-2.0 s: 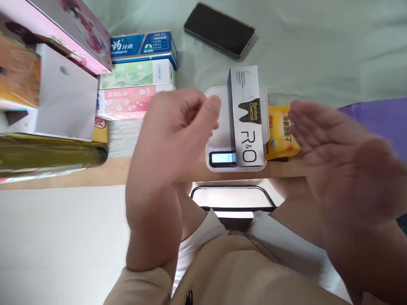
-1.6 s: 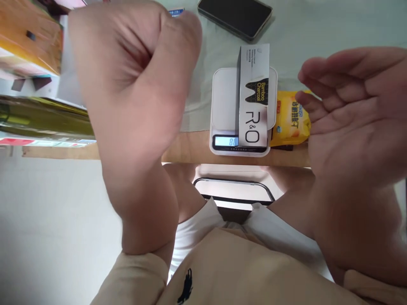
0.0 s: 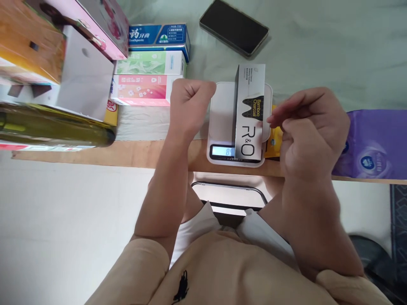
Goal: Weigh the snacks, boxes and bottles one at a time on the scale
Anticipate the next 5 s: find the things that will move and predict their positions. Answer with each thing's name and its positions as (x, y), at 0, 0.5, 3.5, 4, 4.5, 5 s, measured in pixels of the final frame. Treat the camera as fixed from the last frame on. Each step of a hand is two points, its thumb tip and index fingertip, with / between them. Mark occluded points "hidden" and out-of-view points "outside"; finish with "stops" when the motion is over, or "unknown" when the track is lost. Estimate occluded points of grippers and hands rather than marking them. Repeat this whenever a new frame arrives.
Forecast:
pink toothpaste box: (146, 90) (146, 90) (146, 90) (146, 90) (141, 87) (152, 98)
left hand: (226, 64)/(186, 104) (229, 84)/(191, 118) (150, 84)/(184, 117) (123, 85)/(142, 93) unknown
right hand: (281, 129)/(282, 110) (278, 121)/(279, 106) unknown

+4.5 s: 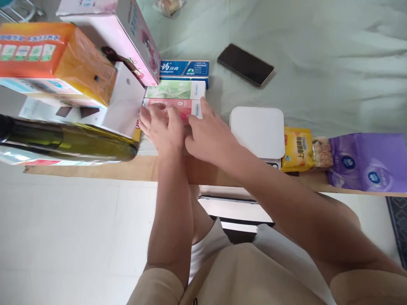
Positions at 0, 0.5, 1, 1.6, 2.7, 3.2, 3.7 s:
pink toothpaste box: (174, 109) (182, 118) (185, 114) (281, 117) (269, 128) stops
right hand: (190, 136)/(185, 118) (208, 138)/(204, 132) (208, 131)/(212, 124) unknown

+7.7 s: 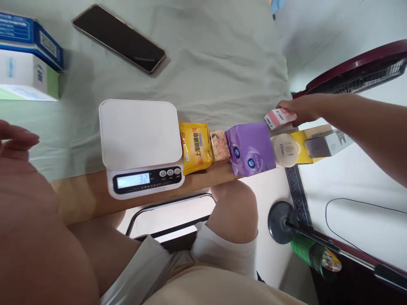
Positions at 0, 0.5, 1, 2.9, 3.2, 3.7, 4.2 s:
pink toothpaste box: (281, 118) (289, 126) hidden hidden hidden hidden hidden
green toothpaste box: (19, 76) (19, 76) (19, 76) (114, 117) (151, 129) (141, 136) (141, 136)
right hand: (291, 122)/(281, 112) (292, 113)/(282, 116) (136, 107)/(124, 93) unknown

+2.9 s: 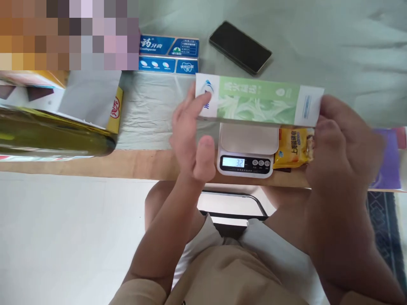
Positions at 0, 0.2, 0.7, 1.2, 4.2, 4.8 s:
green toothpaste box: (259, 101) (262, 116) (263, 120) (263, 120) outside outside
left hand: (205, 130)/(220, 103) (221, 126)/(231, 111) (165, 106)/(180, 112) (178, 112)/(172, 117) (138, 84)/(178, 94) (140, 95)/(178, 94)

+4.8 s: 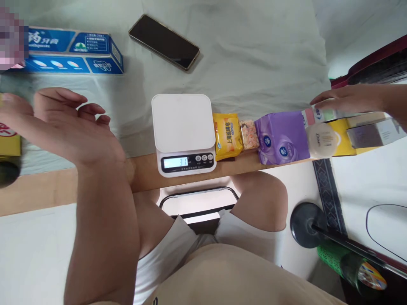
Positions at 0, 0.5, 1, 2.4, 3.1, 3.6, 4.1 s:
pink Wooden Glass cup box: (13, 38) (13, 38) (13, 38) outside (180, 65) (195, 88) (199, 85)
blue Yunnan Baiyao toothpaste box: (69, 51) (69, 51) (64, 56) (100, 60) stops
left hand: (13, 110)/(68, 104) outside/(43, 112) outside/(26, 100) outside (102, 116)/(144, 89) (129, 135)/(147, 115) (110, 117)/(83, 99)
right hand: (310, 84)/(319, 99) (214, 95)/(210, 81) (94, 70)/(88, 39) (62, 80)/outside (214, 139)/(193, 92) (226, 141)/(211, 106) unknown

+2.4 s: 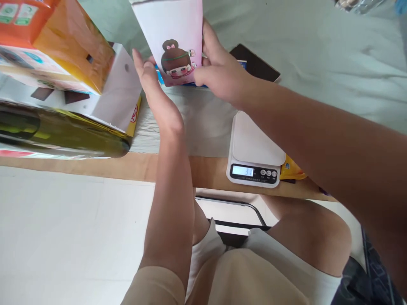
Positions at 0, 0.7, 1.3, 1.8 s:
pink Wooden Glass cup box: (172, 41) (313, 91) (298, 108) (297, 105)
left hand: (142, 71)/(153, 46) (274, 124)/(275, 105) (265, 140)/(258, 124) (212, 119)/(211, 104)
right hand: (196, 87)/(185, 16) (307, 156)/(304, 113) (320, 161)/(322, 128) unknown

